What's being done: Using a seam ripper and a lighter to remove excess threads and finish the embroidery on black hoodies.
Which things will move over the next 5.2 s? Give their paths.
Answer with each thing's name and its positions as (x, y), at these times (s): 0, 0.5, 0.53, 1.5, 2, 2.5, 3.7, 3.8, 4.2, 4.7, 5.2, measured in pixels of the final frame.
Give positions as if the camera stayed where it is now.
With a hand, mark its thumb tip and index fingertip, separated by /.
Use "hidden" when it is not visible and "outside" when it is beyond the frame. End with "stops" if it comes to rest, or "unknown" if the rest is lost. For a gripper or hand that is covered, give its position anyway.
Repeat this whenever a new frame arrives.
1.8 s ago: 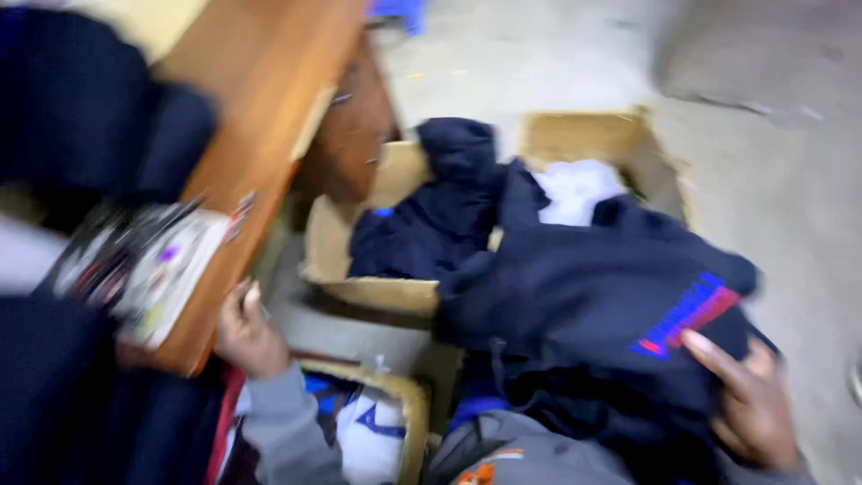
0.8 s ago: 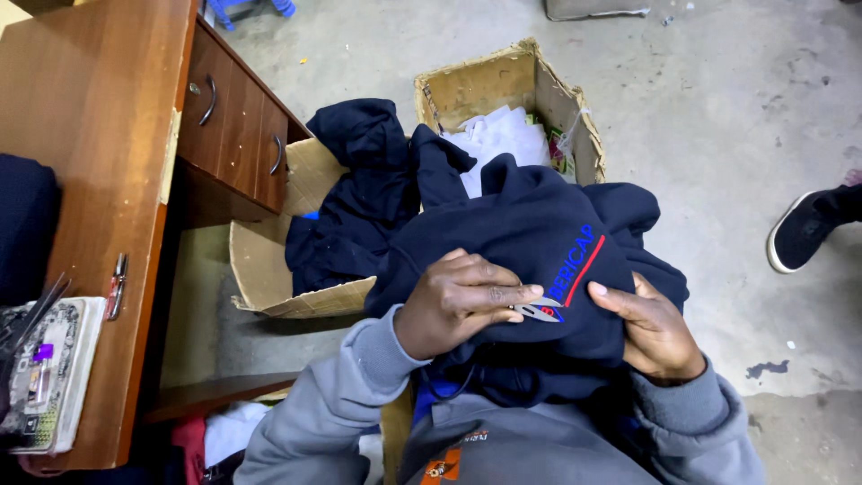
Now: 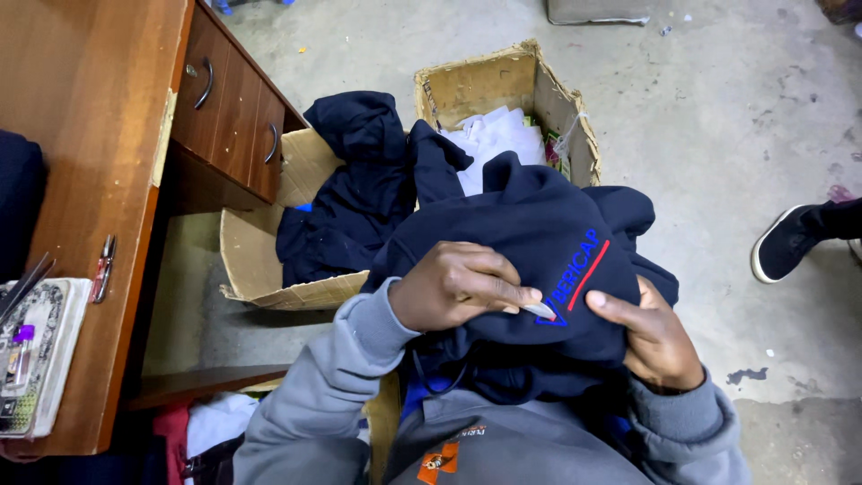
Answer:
metal thread snips: (536, 309) (553, 318) (553, 318) (547, 322) (555, 322) (549, 314) (549, 311) stops
left hand: (524, 309)/(535, 304) (541, 319)/(552, 313) (541, 321)/(552, 314) (539, 333)/(554, 312) (546, 328)/(558, 320) (540, 324)/(554, 303) (538, 316)/(548, 304) (535, 315)/(551, 299) (536, 316)/(552, 298) (543, 316)/(560, 290) (542, 317)/(559, 294)
right hand: (588, 295)/(573, 272) (579, 314)/(575, 289) (580, 316)/(575, 289) (596, 322)/(588, 292) (592, 324)/(583, 299) (587, 334)/(582, 306) (584, 337)/(577, 307) (585, 341)/(571, 312) (585, 339)/(572, 311) (585, 339)/(581, 300) (584, 340)/(576, 300)

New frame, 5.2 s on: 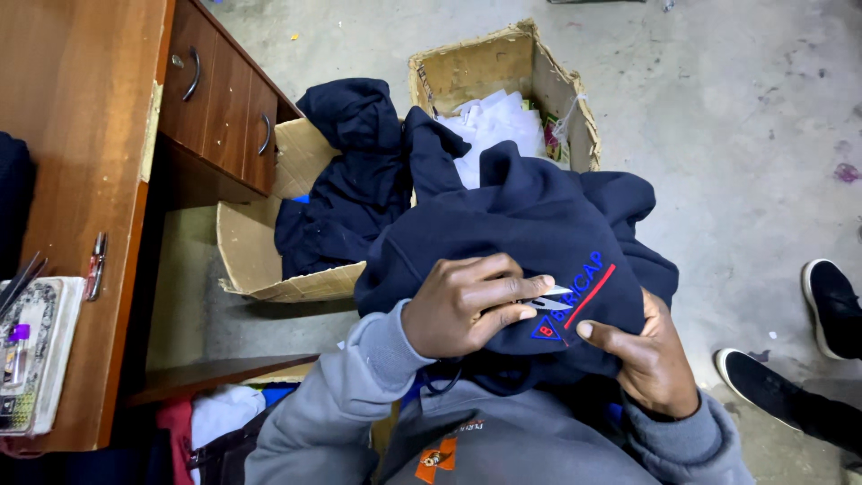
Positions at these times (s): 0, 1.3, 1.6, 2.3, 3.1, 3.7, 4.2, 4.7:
metal thread snips: (543, 298) (543, 296) (543, 298) (542, 299) (546, 300) (556, 285) (565, 285) (567, 288)
left hand: (532, 308)/(550, 284) (533, 307)/(549, 280) (530, 306)/(549, 281) (528, 305)/(547, 284) (532, 309)/(547, 287) (546, 300)/(560, 272) (554, 299)/(570, 269) (554, 300)/(570, 271)
right hand: (576, 330)/(570, 289) (575, 315)/(591, 288) (573, 316)/(588, 288) (574, 318)/(591, 294) (573, 318)/(591, 294) (582, 317)/(611, 293) (582, 321)/(609, 291) (582, 321)/(572, 286)

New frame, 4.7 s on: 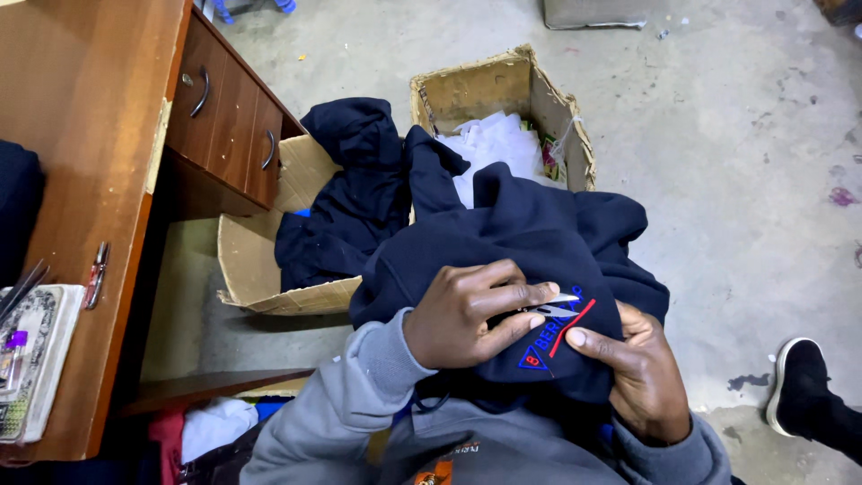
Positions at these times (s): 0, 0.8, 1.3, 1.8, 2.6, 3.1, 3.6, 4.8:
metal thread snips: (551, 306) (551, 306) (561, 295) (454, 261) (435, 287) (423, 303) (406, 302) (380, 167)
dark hoodie with embroidered logo: (512, 259) (509, 256) (513, 257) (497, 294) (469, 300) (485, 303) (520, 393) (490, 243)
left hand: (538, 317)/(554, 289) (539, 315)/(557, 291) (543, 299)/(559, 288) (448, 257)/(440, 211) (554, 452)/(615, 435) (452, 301)/(442, 265) (411, 308)/(425, 272) (393, 170)/(399, 170)
right hand: (568, 339)/(560, 304) (567, 338)/(562, 300) (567, 335)/(564, 296) (603, 286)/(587, 315) (609, 298)/(597, 295) (613, 304)/(575, 302) (764, 337)/(725, 358) (492, 293)/(486, 264)

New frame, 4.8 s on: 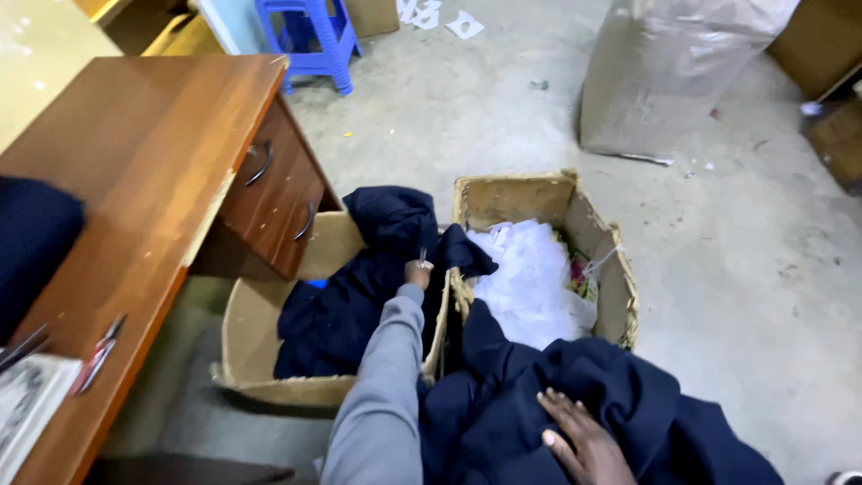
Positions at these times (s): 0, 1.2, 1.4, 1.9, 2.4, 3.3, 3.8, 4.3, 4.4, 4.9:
metal thread snips: (423, 257) (494, 422) (574, 301) outside outside (511, 418) outside outside outside outside
dark hoodie with embroidered logo: (593, 411) (771, 470) stops
dark hoodie with embroidered logo: (395, 242) outside (657, 477) outside outside outside outside (634, 456) (634, 452) (628, 458)
left hand: (435, 263)/(441, 263) outside/(653, 465) (659, 342)/(676, 337) outside outside/(607, 444) (504, 433)/(501, 435) outside outside outside outside
right hand: (545, 434)/(539, 396) (654, 433)/(676, 330) (614, 387)/(605, 363) outside (801, 470)/(735, 458) outside outside (724, 447)/outside (728, 449)/outside (720, 461)/outside

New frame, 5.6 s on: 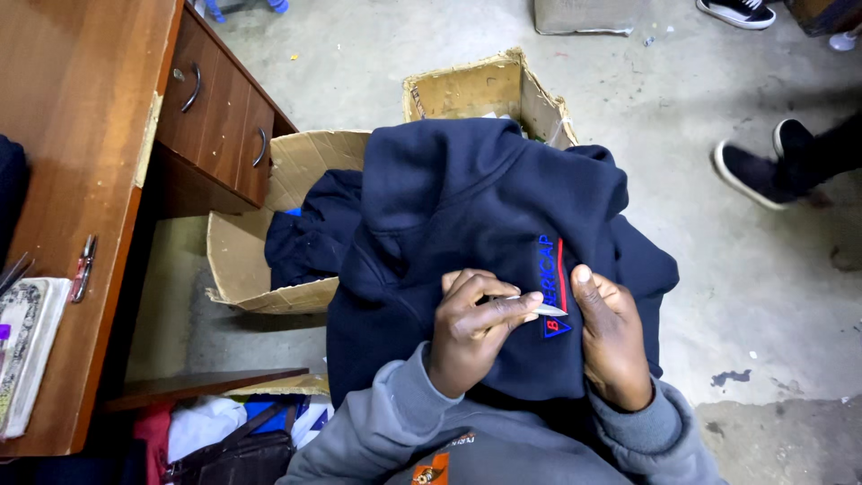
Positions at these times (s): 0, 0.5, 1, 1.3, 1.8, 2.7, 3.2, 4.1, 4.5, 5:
metal thread snips: (541, 309) (534, 305) (516, 303) (517, 303) (519, 305) (518, 300) (518, 303) (520, 304) (519, 307) (520, 295)
left hand: (534, 313)/(539, 299) (530, 315)/(531, 287) (528, 318)/(527, 288) (526, 316)/(525, 293) (537, 325)/(530, 294) (530, 316)/(523, 291) (536, 317)/(525, 291) (535, 319)/(525, 290) (533, 314)/(523, 296) (535, 309)/(525, 281)
right hand: (579, 265)/(567, 303) (590, 273)/(583, 309) (595, 279)/(585, 311) (596, 280)/(589, 315) (595, 283)/(592, 323) (586, 297)/(560, 294) (591, 296)/(568, 314) (588, 302)/(596, 338) (585, 306)/(569, 318) (590, 303)/(571, 306)

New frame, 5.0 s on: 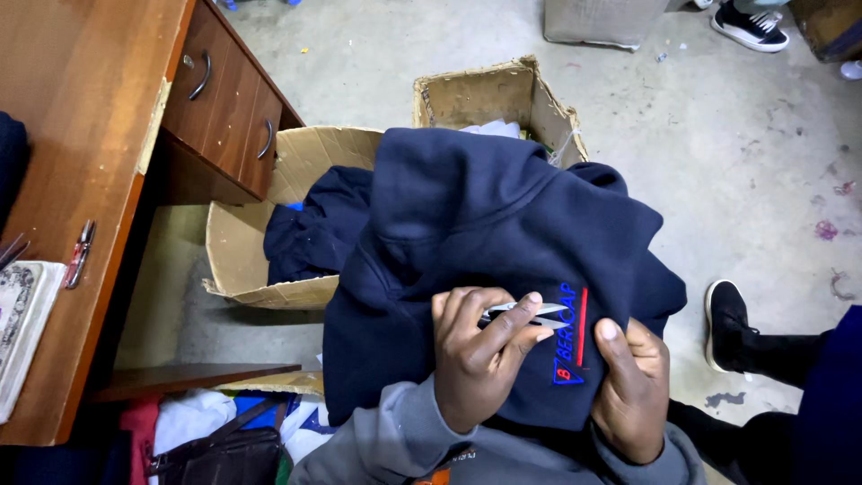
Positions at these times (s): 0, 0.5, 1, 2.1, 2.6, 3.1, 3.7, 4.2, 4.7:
metal thread snips: (533, 314) (535, 314) (535, 311) (532, 323) (532, 323) (539, 332) (538, 326) (539, 317) (541, 313)
left hand: (548, 330)/(540, 300) (552, 332)/(543, 302) (548, 320)/(539, 302) (549, 336)/(539, 311) (550, 332)/(541, 320) (552, 344)/(545, 320) (550, 344)/(542, 312) (551, 334)/(544, 303) (556, 327)/(545, 300)
right hand: (603, 325)/(583, 326) (602, 324)/(602, 358) (600, 324)/(574, 320) (603, 318)/(595, 349) (601, 320)/(613, 361) (602, 316)/(599, 353) (602, 324)/(599, 361) (610, 324)/(628, 367) (603, 335)/(583, 311)

